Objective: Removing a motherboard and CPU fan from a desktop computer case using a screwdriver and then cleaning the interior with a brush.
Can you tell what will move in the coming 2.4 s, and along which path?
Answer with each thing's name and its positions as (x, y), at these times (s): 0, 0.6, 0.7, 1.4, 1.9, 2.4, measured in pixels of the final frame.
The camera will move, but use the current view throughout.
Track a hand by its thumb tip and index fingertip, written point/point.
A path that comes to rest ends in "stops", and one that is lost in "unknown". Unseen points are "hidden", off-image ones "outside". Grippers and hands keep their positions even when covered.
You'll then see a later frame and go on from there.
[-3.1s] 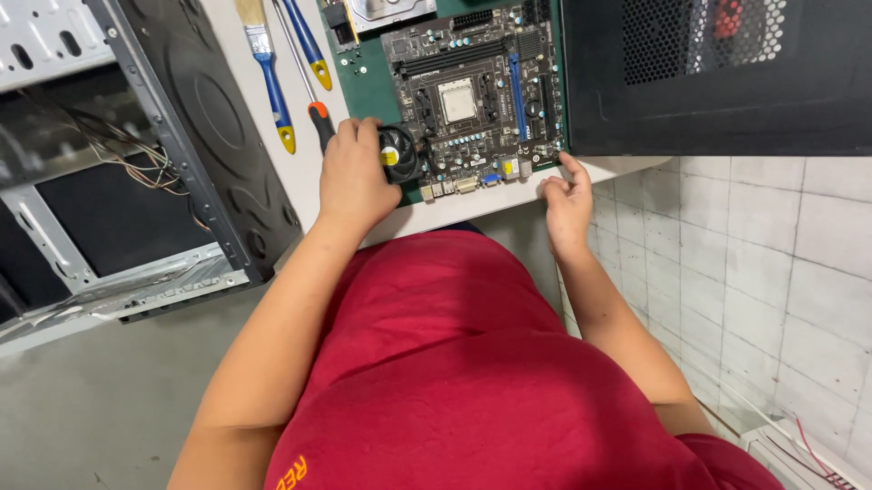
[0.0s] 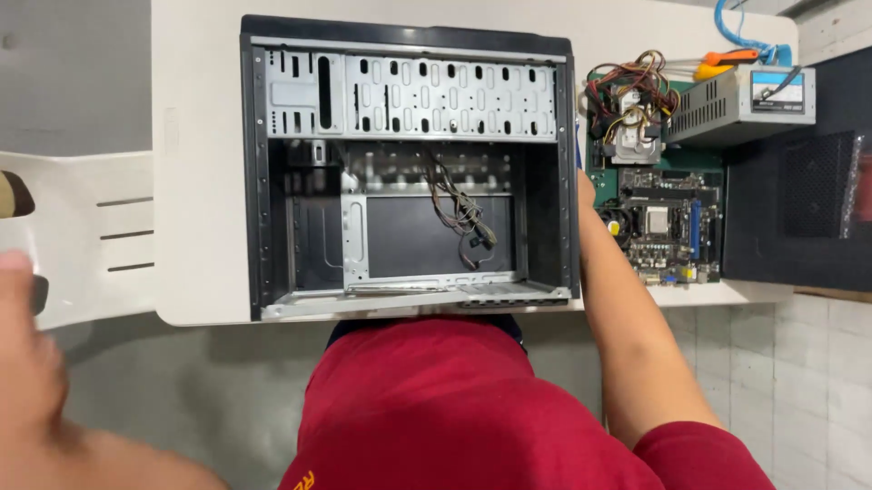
blue-handled paintbrush: hidden (594, 117) (553, 110) (490, 89) (495, 95) (347, 112)
right hand: (572, 166)/(573, 167) (594, 147)/(605, 139) (561, 142)/(570, 129) (517, 114)/(517, 118) (526, 92)/(529, 108) (411, 122)/(414, 145)

